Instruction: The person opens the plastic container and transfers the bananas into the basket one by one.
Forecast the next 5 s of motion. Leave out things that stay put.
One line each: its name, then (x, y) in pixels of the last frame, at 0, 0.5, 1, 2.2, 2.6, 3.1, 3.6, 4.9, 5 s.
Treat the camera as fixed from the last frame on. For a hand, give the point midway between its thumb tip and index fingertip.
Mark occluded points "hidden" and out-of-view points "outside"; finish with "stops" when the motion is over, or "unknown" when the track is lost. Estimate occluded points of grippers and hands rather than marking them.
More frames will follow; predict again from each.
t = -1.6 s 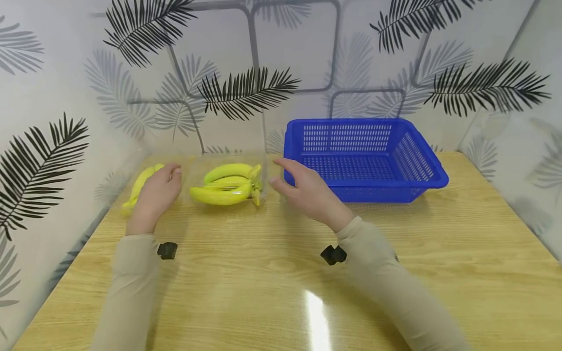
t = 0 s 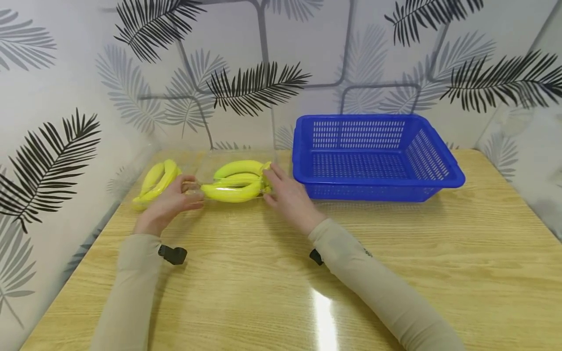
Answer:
right hand: (267, 182) (268, 182) (267, 185) (264, 181) (267, 187) (268, 189) (268, 186) (269, 155) (271, 149)

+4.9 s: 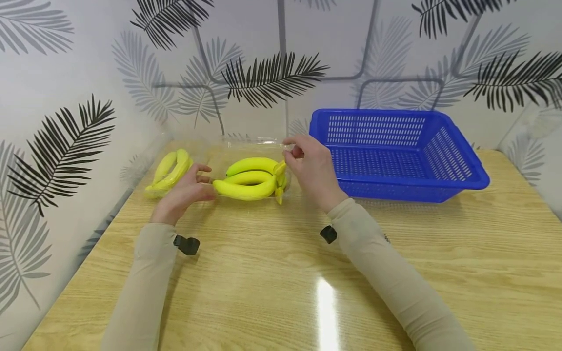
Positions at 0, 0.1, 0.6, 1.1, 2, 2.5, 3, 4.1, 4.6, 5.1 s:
pair of yellow bananas: (247, 191) (247, 191) (247, 191) (247, 191) (247, 192) (248, 185) (250, 183) (275, 157) (318, 141) (359, 142)
right hand: (284, 150) (286, 143) (282, 148) (264, 177) (260, 191) (262, 186) (260, 179) (290, 155) (330, 144) (369, 145)

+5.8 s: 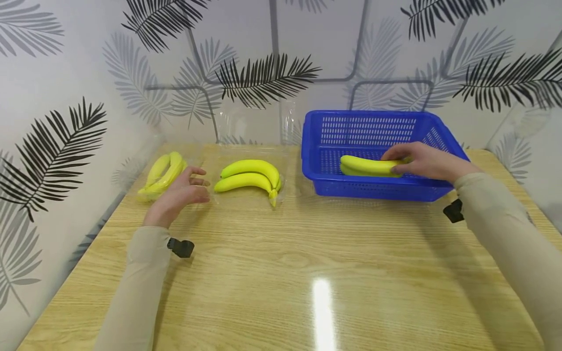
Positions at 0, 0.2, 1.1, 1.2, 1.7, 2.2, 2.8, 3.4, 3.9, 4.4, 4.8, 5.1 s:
pair of yellow bananas: (250, 174) (250, 174) (250, 174) (250, 174) (250, 174) (250, 174) (249, 174) (248, 172) (242, 165) (246, 162) (252, 158) (256, 153)
right hand: (379, 167) (377, 171) (366, 157) (358, 151) (304, 146) (264, 161) (265, 168) (265, 165) (258, 155) (261, 152) (266, 147) (269, 141)

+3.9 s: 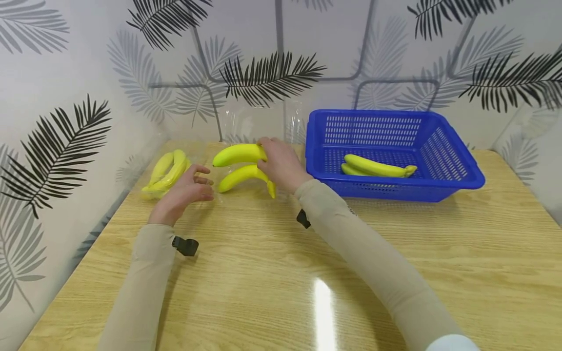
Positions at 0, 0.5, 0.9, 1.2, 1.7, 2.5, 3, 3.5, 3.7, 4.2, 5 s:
pair of yellow bananas: (247, 164) (250, 161) (256, 157) (261, 152) (266, 144) (294, 119) (330, 105) (357, 106) (363, 113) (369, 127) (373, 137)
right hand: (262, 154) (265, 151) (270, 146) (274, 141) (280, 134) (309, 110) (345, 99) (374, 100) (379, 107) (377, 118) (375, 127)

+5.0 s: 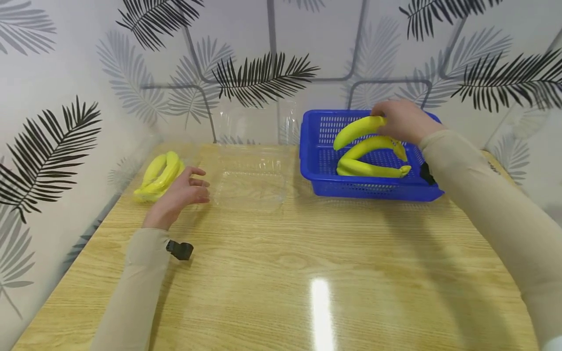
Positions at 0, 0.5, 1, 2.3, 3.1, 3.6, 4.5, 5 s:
pair of yellow bananas: (366, 137) (362, 145) (361, 153) (356, 154) stops
left hand: (214, 181) (213, 181) (213, 182) (214, 182) (201, 170) (175, 157) (121, 160) (118, 164)
right hand: (368, 127) (363, 136) (367, 144) (305, 132) (247, 161) (229, 177) (175, 204) (179, 207)

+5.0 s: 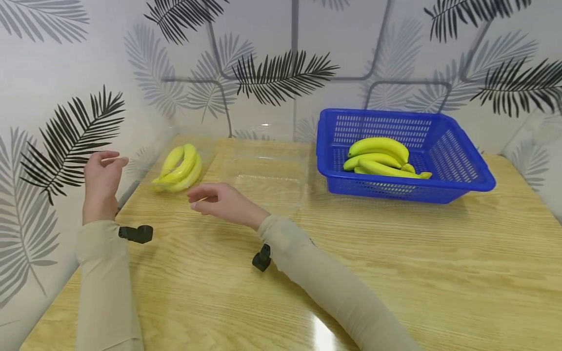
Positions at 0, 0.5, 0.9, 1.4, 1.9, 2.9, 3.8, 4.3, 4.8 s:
clear plastic container of bananas: (178, 166) (178, 166) (178, 166) (178, 166) (176, 167) (188, 158) (217, 154) (246, 160) (283, 170)
left hand: (139, 155) (139, 156) (135, 159) (144, 167) (149, 171) (157, 158) (190, 148) (217, 151) (247, 159)
right hand: (198, 199) (199, 199) (198, 191) (206, 175) (205, 172) (221, 161) (255, 153) (285, 157) (325, 167)

